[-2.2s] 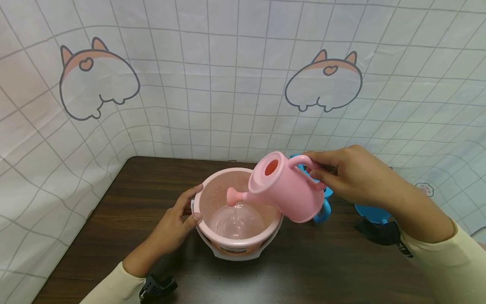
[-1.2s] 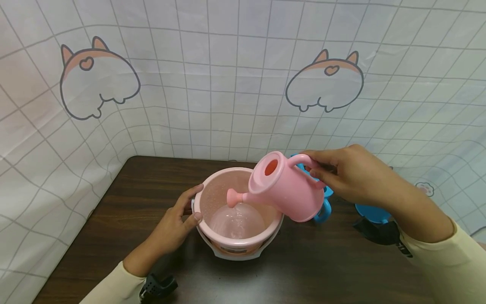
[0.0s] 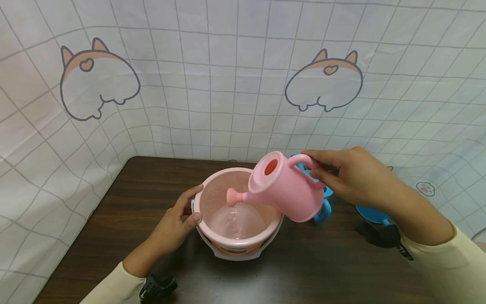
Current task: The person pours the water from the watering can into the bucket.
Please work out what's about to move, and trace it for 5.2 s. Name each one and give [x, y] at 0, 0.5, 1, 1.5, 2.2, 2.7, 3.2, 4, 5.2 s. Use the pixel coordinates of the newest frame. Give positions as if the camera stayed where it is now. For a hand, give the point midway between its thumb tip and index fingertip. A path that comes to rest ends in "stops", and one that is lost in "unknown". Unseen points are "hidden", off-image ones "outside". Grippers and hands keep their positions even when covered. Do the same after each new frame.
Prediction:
pink watering can: [288, 187] [288, 187] [286, 187] [285, 187] [283, 187] [282, 187] [280, 188] [275, 189] [270, 191]
right hand: [301, 167] [301, 167] [299, 166] [297, 165] [294, 165] [290, 164] [285, 164] [277, 163] [264, 166]

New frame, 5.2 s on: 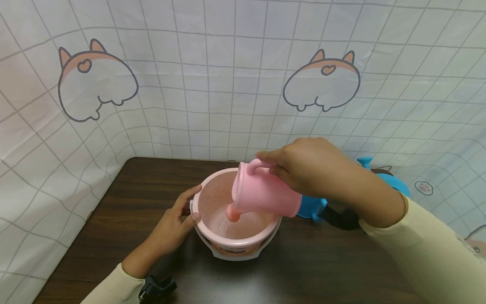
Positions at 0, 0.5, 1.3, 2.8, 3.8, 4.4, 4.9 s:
pink watering can: [267, 191] [264, 192] [269, 190] [294, 189] [317, 193] [341, 180] [357, 174]
right hand: [262, 166] [257, 169] [266, 166] [317, 174] [344, 195] [366, 190] [380, 186]

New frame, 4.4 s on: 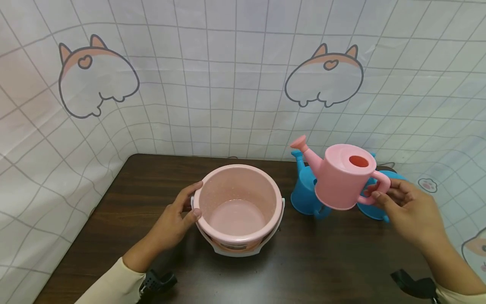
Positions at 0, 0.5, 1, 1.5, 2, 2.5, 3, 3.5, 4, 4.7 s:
pink watering can: [343, 177] [360, 170] [372, 169] [366, 174] [354, 183] [353, 188] [352, 192] stops
right hand: [369, 187] [383, 183] [386, 184] [375, 190] [364, 197] [359, 201] [351, 210] [382, 205] [406, 207] [395, 211]

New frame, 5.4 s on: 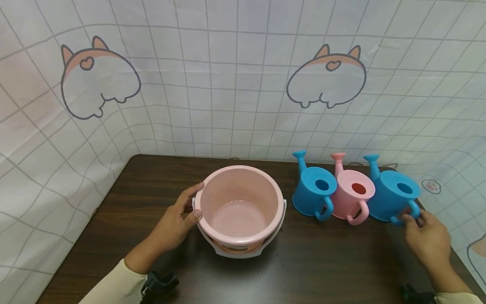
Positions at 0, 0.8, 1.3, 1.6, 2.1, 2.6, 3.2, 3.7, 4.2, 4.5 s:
large blue watering can: [394, 196] [421, 172] [415, 161] [405, 159] [378, 163] [359, 170] [338, 180] [322, 187] [311, 191] [308, 193]
right hand: [403, 212] [436, 186] [434, 175] [427, 172] [408, 173] [391, 179] [370, 184] [354, 188] [343, 190] [340, 192]

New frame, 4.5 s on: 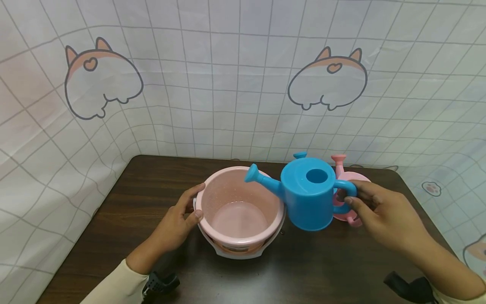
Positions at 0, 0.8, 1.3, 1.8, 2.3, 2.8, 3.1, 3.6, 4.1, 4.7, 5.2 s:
large blue watering can: [308, 194] [306, 188] [304, 193] [303, 191] [301, 190] stops
right hand: [340, 194] [337, 179] [335, 182] [332, 181] [329, 176] [325, 175] stops

